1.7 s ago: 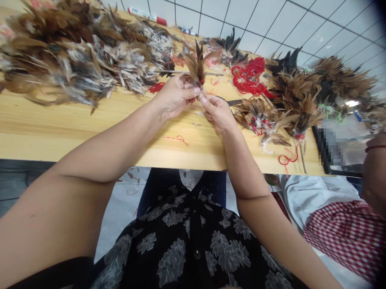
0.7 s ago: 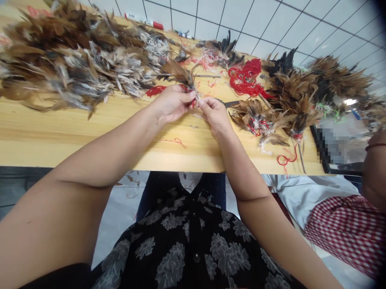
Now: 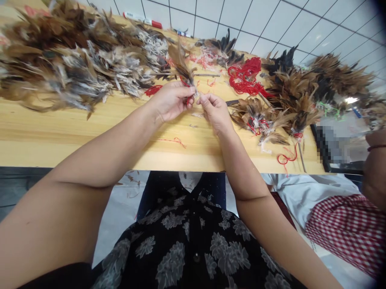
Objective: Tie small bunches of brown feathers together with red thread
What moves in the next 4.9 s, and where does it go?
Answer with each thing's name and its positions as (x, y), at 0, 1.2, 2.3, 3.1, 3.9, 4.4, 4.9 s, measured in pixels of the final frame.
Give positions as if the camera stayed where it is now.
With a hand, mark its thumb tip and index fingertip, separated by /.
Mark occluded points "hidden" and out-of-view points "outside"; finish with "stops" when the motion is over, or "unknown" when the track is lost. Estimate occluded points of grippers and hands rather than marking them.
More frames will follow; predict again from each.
brown feather bunch tied with red thread: (184, 71) (190, 72) (190, 87) (199, 91) (220, 99) (208, 109) (204, 112)
left hand: (200, 92)/(191, 91) (193, 99)/(188, 99) (207, 101)/(199, 102) (200, 117)/(195, 114) (199, 109)/(202, 108) (200, 114)/(197, 115) (199, 113)/(197, 115)
right hand: (182, 91)/(199, 104) (198, 87)/(207, 101) (191, 103)/(199, 110) (198, 101)/(201, 108) (203, 97)/(205, 96) (200, 111)/(201, 110) (204, 112)/(201, 114)

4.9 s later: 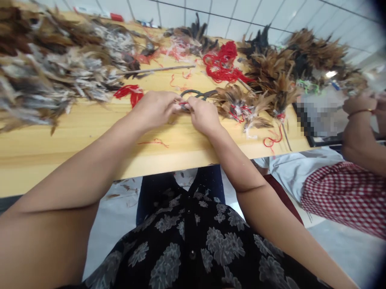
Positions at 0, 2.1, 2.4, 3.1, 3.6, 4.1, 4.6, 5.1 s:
brown feather bunch tied with red thread: (185, 106) (245, 95) (236, 103) stops
left hand: (179, 108)/(177, 110) (243, 104)/(239, 105) (221, 83)/(226, 87) (149, 99)/(152, 99) (92, 67)/(99, 65) (105, 76)/(98, 76) (124, 75)/(127, 77) (139, 85)/(135, 93)

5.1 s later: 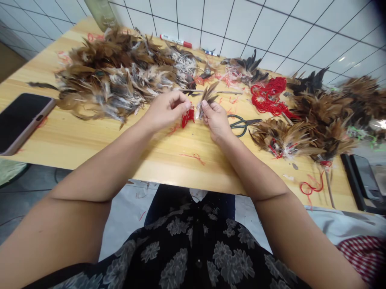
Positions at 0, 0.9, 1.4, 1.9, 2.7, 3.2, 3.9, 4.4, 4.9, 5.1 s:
small bunch of brown and dark feathers: (207, 98) (208, 100) (203, 103) (199, 111) (203, 102) (197, 105) (184, 95) (188, 95) (186, 95) (184, 94)
left hand: (194, 105)/(188, 111) (197, 102)/(183, 105) (203, 110)/(190, 112) (204, 115)/(191, 116) (198, 114)/(188, 114) (205, 119)/(193, 117) (199, 104)/(184, 103) (196, 111)/(188, 110) (187, 108)/(184, 107) (184, 107)/(186, 105)
right hand: (189, 90)/(204, 109) (206, 88)/(203, 107) (197, 96)/(200, 109) (195, 108)/(195, 110) (197, 92)/(200, 112) (192, 100)/(198, 111) (185, 102)/(191, 109) (180, 110)/(193, 115) (178, 112)/(193, 115) (181, 108)/(194, 113)

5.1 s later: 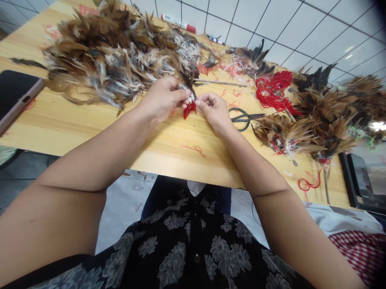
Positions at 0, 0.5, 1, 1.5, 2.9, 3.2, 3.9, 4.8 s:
small bunch of brown and dark feathers: (187, 82) (183, 81) (191, 85) (185, 83) (189, 87) (196, 84) (196, 85) (184, 77)
left hand: (186, 96)/(188, 93) (195, 94)/(188, 91) (204, 102)/(189, 99) (202, 92)/(186, 96) (201, 104)/(189, 99) (204, 106)/(191, 103) (204, 99)/(187, 97) (199, 90)/(184, 93)
right hand: (183, 97)/(196, 103) (189, 88)/(199, 100) (185, 101)/(196, 105) (178, 101)/(192, 107) (179, 97)/(196, 109) (180, 95)/(199, 108) (177, 95)/(196, 109) (175, 97)/(194, 107)

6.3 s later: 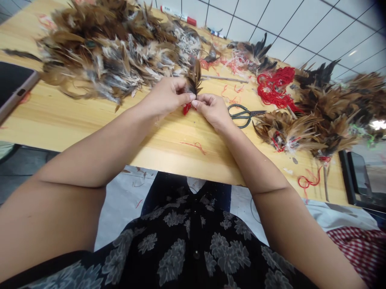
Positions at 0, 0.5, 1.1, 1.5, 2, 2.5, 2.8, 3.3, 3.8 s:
small bunch of brown and dark feathers: (195, 81) (213, 80) (209, 82) (205, 82) (189, 88) (189, 88) (196, 86) (211, 81) (211, 81)
left hand: (201, 99)/(187, 95) (198, 100)/(191, 99) (200, 99)/(191, 100) (193, 99)/(192, 97) unknown
right hand: (177, 99)/(195, 106) (193, 80)/(203, 98) (190, 86)/(203, 101) (187, 96)/(199, 104) (183, 109)/(186, 105) (173, 94)/(188, 106) (186, 97)/(197, 108) (195, 84)/(203, 99) (195, 81)/(203, 99)

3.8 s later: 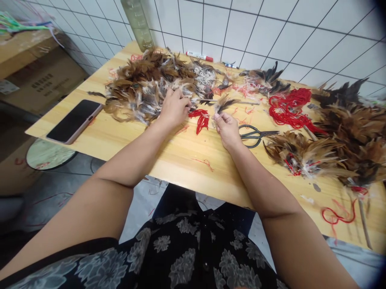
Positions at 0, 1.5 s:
left hand: (192, 109)/(189, 108) (143, 120)/(142, 89)
right hand: (207, 107)/(215, 121) (208, 118)/(214, 125)

